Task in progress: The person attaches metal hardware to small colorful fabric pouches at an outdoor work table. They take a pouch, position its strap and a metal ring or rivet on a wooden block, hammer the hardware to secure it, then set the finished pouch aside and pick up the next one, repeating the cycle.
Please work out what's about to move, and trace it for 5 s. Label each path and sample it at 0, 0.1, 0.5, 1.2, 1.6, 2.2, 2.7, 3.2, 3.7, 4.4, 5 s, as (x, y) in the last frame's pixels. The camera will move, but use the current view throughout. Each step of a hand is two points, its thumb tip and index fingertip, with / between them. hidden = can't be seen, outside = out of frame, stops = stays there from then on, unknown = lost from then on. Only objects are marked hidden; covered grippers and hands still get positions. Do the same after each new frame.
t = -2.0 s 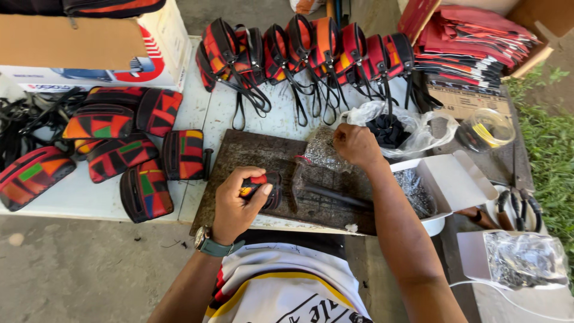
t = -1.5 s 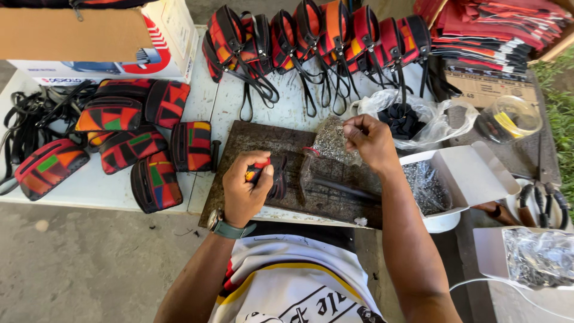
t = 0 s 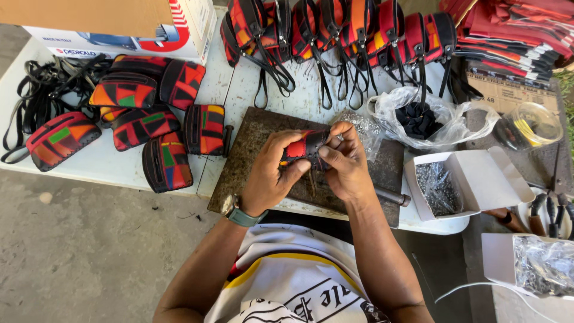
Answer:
red, orange and black patterned pouch: (305, 148) (300, 143) (286, 144) stops
patterned pouch with green and blue patches: (167, 162) (167, 162) (167, 162) (191, 145) (194, 157) stops
red-topped pouch with green patch: (63, 140) (63, 140) (63, 140) (63, 140) (63, 140) (53, 118) (191, 110) (172, 113) (167, 114) (179, 122) (179, 122)
bunch of black wrist straps: hidden hidden hidden hidden hidden hidden hidden hidden hidden (41, 90) (198, 29)
left hand: (306, 164)/(297, 137) (301, 166)/(297, 143) (298, 184)/(292, 161) (200, 158)/(182, 146) (136, 136)/(113, 135) (64, 136)/(40, 114) (164, 125)/(161, 120) (149, 117)/(145, 111) (41, 103)/outside (53, 100)/(43, 90) (180, 35)/(175, 30)
right hand: (321, 151)/(333, 134) (317, 152)/(327, 136) (324, 162)/(328, 154) (240, 172)/(232, 154) (208, 177)/(189, 152) (200, 169)/(183, 146) (201, 157)/(180, 125) (173, 131)/(148, 89) (165, 124)/(164, 116) (152, 134)/(144, 121) (240, 98)/(235, 84)

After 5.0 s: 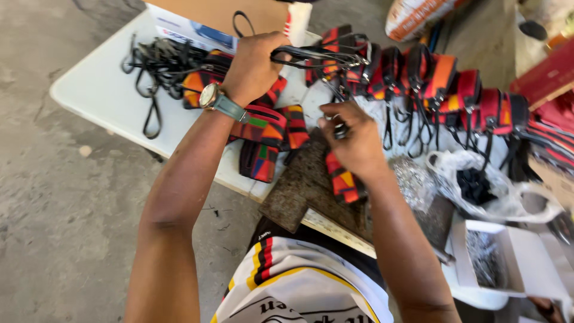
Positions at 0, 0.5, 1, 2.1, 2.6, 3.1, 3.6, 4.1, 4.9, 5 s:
bunch of black wrist straps: (314, 57) (409, 143) stops
black wrist strap with metal ring: hidden hidden hidden (385, 174) (421, 169) (405, 176) (396, 186) (410, 194) (410, 196) (411, 198)
small black leather tab: hidden hidden hidden hidden (430, 179) (411, 176) (413, 186) (427, 209) (427, 205) (421, 203)
left hand: (288, 55)/(286, 50) (344, 125)/(350, 107) (402, 159)/(402, 152) (385, 170)/(389, 162) (421, 174)/(421, 163) (403, 182)/(406, 170) (412, 195)/(409, 182) (410, 188)/(404, 189) (407, 200)/(416, 186) (408, 204)/(416, 192)
right hand: (323, 123)/(324, 110) (429, 191)/(437, 162) (403, 228)/(409, 220) (495, 175)/(496, 172) (445, 180)/(452, 179) (414, 177)/(430, 170) (404, 194)/(426, 172) (409, 205)/(422, 199) (417, 207)/(427, 205) (417, 206)/(426, 206)

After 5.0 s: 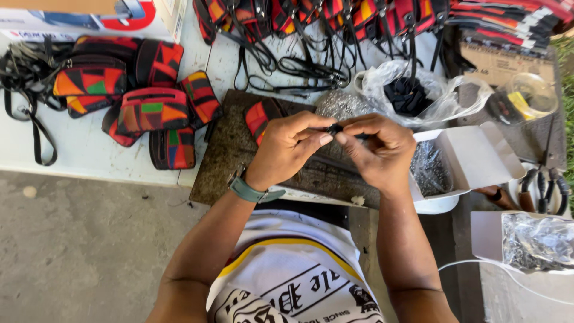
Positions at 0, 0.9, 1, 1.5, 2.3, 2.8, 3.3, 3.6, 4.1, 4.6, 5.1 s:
black wrist strap with metal ring: (330, 130) (318, 139) (318, 144) (305, 171) (319, 175) (324, 197) (318, 157) (314, 165) (316, 156) (324, 151) (319, 146)
small black leather tab: (341, 131) (338, 143) (339, 144) (330, 159) (334, 164) (330, 172) (329, 157) (336, 165) (333, 154) (335, 152) (330, 148)
left hand: (328, 137)/(333, 121) (315, 145)/(318, 131) (315, 152)/(319, 136) (318, 171)/(319, 156) (325, 174)/(329, 155) (321, 185)/(318, 166) (317, 165)/(315, 147) (325, 175)/(329, 157) (327, 163)/(331, 144) (327, 162)/(328, 145) (324, 156)/(327, 137)
right hand: (338, 136)/(347, 133) (327, 151)/(334, 141) (330, 156)/(338, 143) (332, 167)/(341, 162) (336, 172)/(350, 170) (334, 179)/(346, 167) (330, 168)/(343, 162) (337, 173)/(352, 170) (338, 164)/(353, 156) (337, 161)/(351, 153) (330, 162)/(340, 144)

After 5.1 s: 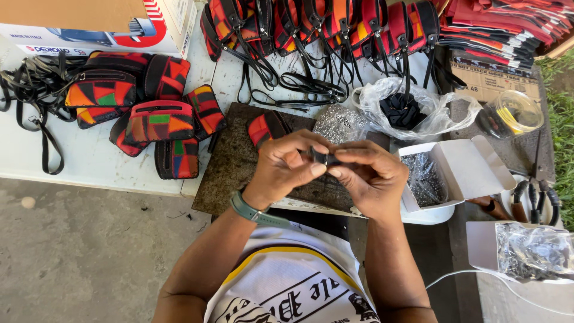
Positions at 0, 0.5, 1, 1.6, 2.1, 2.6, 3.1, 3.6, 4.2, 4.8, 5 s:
red, orange and black patterned pouch: (267, 128) (267, 128) (260, 121) (244, 131) (280, 142) (275, 144) (278, 141) (273, 140) (277, 143) (280, 146) (285, 147)
black wrist strap with metal ring: (319, 157) (349, 138) (346, 183) (343, 191) (295, 193) (291, 194) (296, 197) (283, 209) (293, 206) (301, 213) (301, 217)
small black leather tab: (329, 159) (386, 132) (364, 137) (358, 137) (307, 153) (302, 151) (303, 150) (297, 163) (291, 163) (292, 169) (296, 173)
left hand: (323, 166)/(327, 148) (322, 127)/(320, 124) (276, 146)/(271, 151) (270, 162)/(267, 161) (278, 145)/(279, 132) (259, 167)/(251, 151) (275, 163)/(266, 161) (279, 157)/(276, 161) (287, 163)/(284, 168) (289, 169)/(286, 173) (292, 174)/(287, 176)
right hand: (329, 172)/(339, 155) (388, 138)/(391, 133) (369, 142)/(375, 121) (363, 138)/(366, 129) (311, 154)/(311, 147) (307, 151)/(304, 141) (308, 150)/(308, 146) (300, 164)/(302, 156) (299, 162)/(301, 160) (299, 166)/(299, 160) (302, 173)/(298, 164)

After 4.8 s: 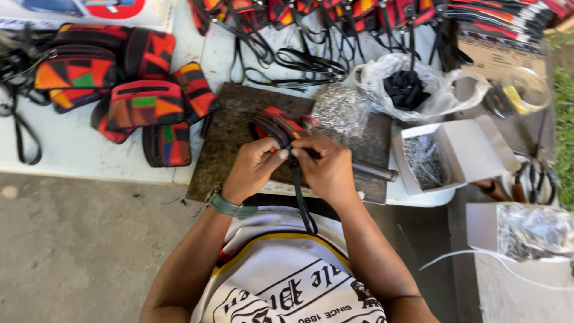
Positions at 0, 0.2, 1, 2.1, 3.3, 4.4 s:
red, orange and black patterned pouch: (278, 128) (281, 130) (286, 126) (291, 123) (283, 120) (294, 151)
black wrist strap with metal ring: (300, 197) (300, 201) (282, 188) (280, 197) (290, 202) (299, 209)
small black leather tab: (291, 153) (294, 156) (277, 143) (295, 152) hidden (301, 160)
left hand: (287, 153)/(284, 156) (290, 157)/(285, 159) (273, 134)/(277, 129) (295, 140)/(291, 146) (307, 168)/(311, 159) (289, 147)/(276, 161)
right hand: (297, 149)/(298, 143) (301, 156)/(297, 147) (410, 163)/(414, 160) (311, 152)/(326, 141) (315, 165)/(325, 135) (311, 165)/(318, 133)

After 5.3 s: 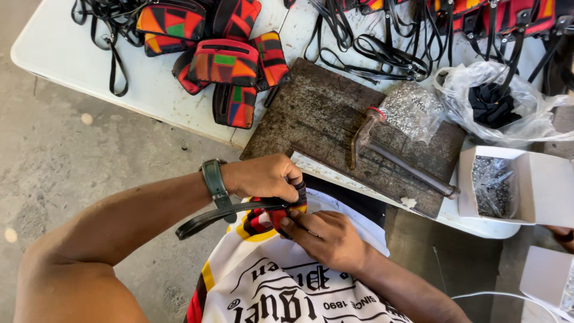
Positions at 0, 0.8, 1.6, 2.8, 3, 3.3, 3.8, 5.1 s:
red, orange and black patterned pouch: (274, 211) (276, 198) (271, 190) (272, 182) (275, 182) (274, 186) (278, 183) (370, 156)
black wrist strap with metal ring: (224, 214) (232, 177) (206, 153) (225, 133) (227, 133) (229, 133) (225, 140) (396, 111)
small black leather tab: (285, 205) (289, 182) hidden hidden hidden hidden hidden (380, 127)
metal-handled claw hammer: (390, 157) (390, 157) (390, 157) (529, 90) (457, 104) (391, 116) (417, 151) hidden
metal rivet-setting punch: (271, 96) (276, 85) (259, 149) (275, 155) (276, 156) (279, 160) (262, 152) hidden
left hand: (295, 199)/(286, 198) (279, 103)/(271, 94) (273, 156)/(273, 149) (281, 165)/(281, 155) (281, 166)/(281, 155) (284, 165)/(280, 159) (274, 157)/(273, 152) (371, 138)/(372, 139)
right hand: (293, 235)/(282, 219) (288, 221)/(282, 205) (274, 197)/(272, 180) (460, 122)/(475, 102) (518, 120)/(542, 78) (387, 141)/(400, 123) (356, 171)/(356, 139) (394, 154)/(416, 134)

